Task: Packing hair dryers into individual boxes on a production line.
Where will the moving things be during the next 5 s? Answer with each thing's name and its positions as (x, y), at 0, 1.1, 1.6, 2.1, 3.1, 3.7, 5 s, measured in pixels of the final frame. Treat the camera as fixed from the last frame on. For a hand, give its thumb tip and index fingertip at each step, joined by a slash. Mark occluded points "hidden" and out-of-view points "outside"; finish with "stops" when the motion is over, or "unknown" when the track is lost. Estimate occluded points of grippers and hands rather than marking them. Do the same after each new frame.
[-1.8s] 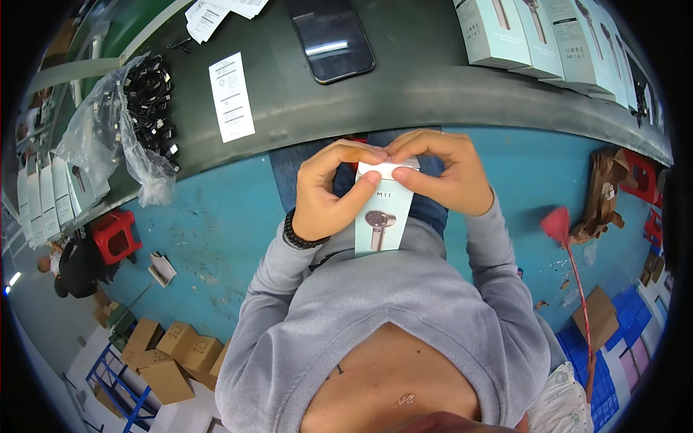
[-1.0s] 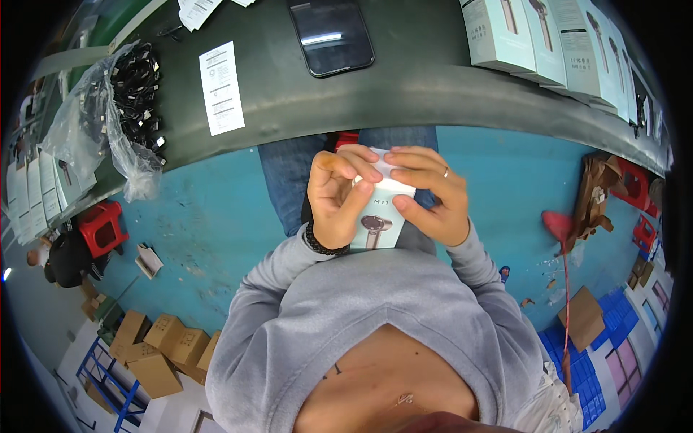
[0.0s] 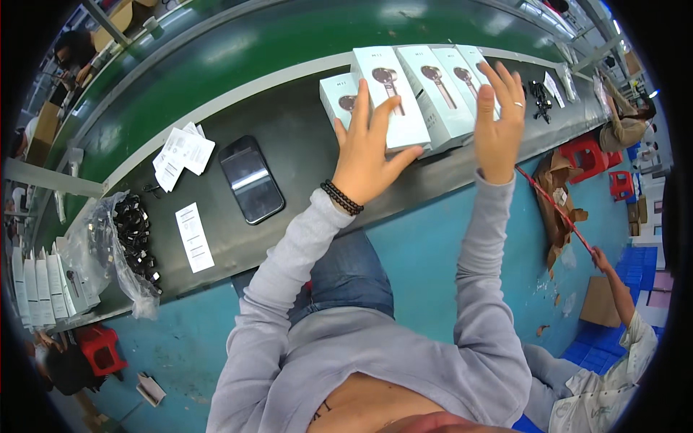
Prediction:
pale mint hair dryer box: (390, 97) (403, 106) stops
pale mint hair dryer box: (74, 284) (74, 284) (71, 279) (87, 306) (87, 333) (94, 325) (78, 310)
hair dryer in clear plastic wrap: hidden hidden (59, 194) (59, 194) hidden (98, 193) (22, 279)
left hand: (414, 156)/(398, 102) (109, 251)/(88, 248) (82, 288)/(66, 283) (89, 315)/(83, 304) (81, 367)/(73, 336) (81, 346)/(83, 328) (65, 342)/(65, 301)
right hand: (478, 94)/(483, 67) (463, 129)/(478, 94) (427, 111)/(431, 72) (191, 123)/(191, 100) (83, 172)/(99, 160) (101, 156)/(103, 152) (32, 280)/(30, 288)

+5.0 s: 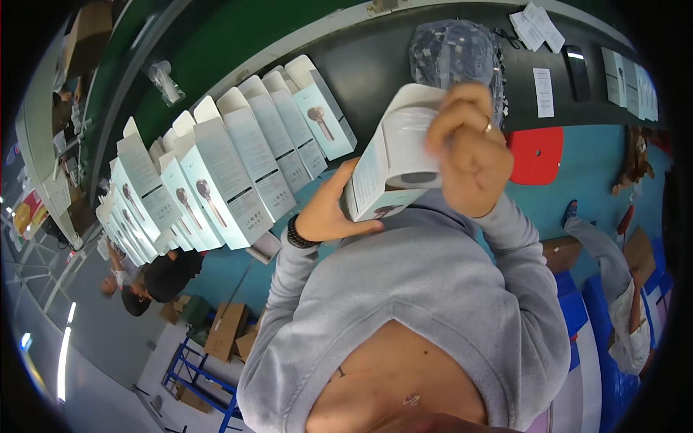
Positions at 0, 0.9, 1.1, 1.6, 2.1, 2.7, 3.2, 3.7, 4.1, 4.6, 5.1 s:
pale mint hair dryer box: (388, 165) (386, 148) (413, 153) (457, 159) (565, 162) (584, 177) (582, 167) (586, 164) (584, 164) (585, 169) (581, 162)
hair dryer in clear plastic wrap: (415, 149) (398, 122) (437, 119) (526, 122) (591, 133) hidden hidden hidden hidden hidden hidden
left hand: (379, 228)/(368, 159) (389, 205)/(359, 140) (401, 203)/(376, 141) (440, 197)/(428, 139) (557, 181)/(539, 108) (588, 156)/(585, 153) (585, 139)/(577, 120) (589, 132)/(593, 119) (588, 128)/(594, 118) (591, 141)/(592, 134) (591, 147)/(588, 139)
right hand: (444, 142)/(476, 162) (433, 134)/(442, 82) (428, 139)/(443, 92) (485, 158)/(475, 146) (573, 137)/(572, 115) (608, 136)/(590, 116) (593, 131)/(582, 110) (599, 132)/(594, 117) (599, 130)/(593, 117) (605, 144)/(598, 134) (594, 154)/(592, 138)

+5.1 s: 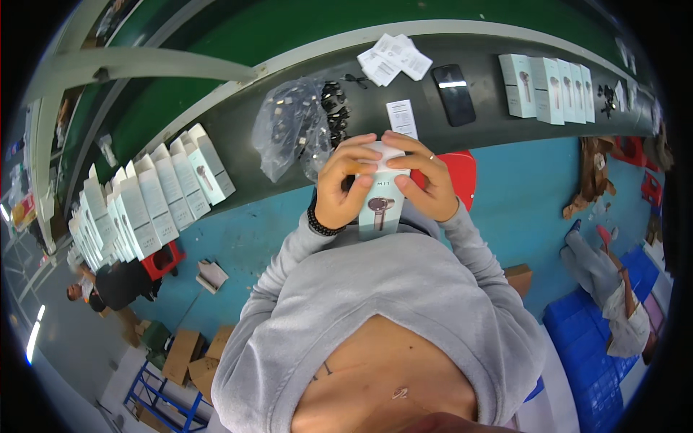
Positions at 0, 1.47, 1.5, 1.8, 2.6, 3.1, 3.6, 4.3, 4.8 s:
pale mint hair dryer box: (382, 193) (524, 87) (523, 82) (529, 83) stops
pale mint hair dryer box: (208, 170) (208, 170) (208, 170) (208, 170) (225, 159) (220, 160) (260, 169) (285, 186) (297, 180)
left hand: (373, 175)/(371, 167) (257, 184)/(250, 172) (238, 197)/(231, 187) (162, 275)/(160, 272) (218, 221)/(225, 220) (218, 203)/(217, 202) (250, 177)/(236, 147) (268, 179)/(275, 156) (283, 178)/(283, 152)
right hand: (395, 181)/(387, 165) (518, 84)/(528, 68) (510, 78)/(521, 63) (300, 107)/(301, 81) (230, 166)/(232, 145) (227, 173)/(233, 143) (372, 366)/(342, 338) outside outside

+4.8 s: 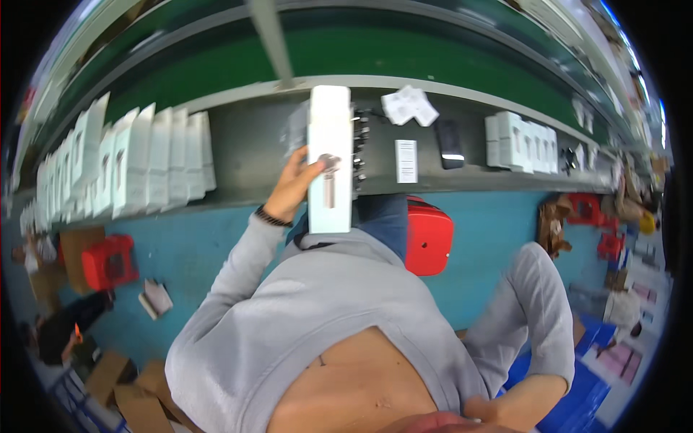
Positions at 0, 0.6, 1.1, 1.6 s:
pale mint hair dryer box: (330, 168) (451, 139) (459, 146) (476, 145)
left hand: (319, 162)/(315, 148) (451, 131)/(444, 120) (461, 137)/(454, 134) (485, 135)/(470, 120)
right hand: outside (587, 304)/(586, 300) (533, 170)/(551, 149) (545, 161)/(551, 150)

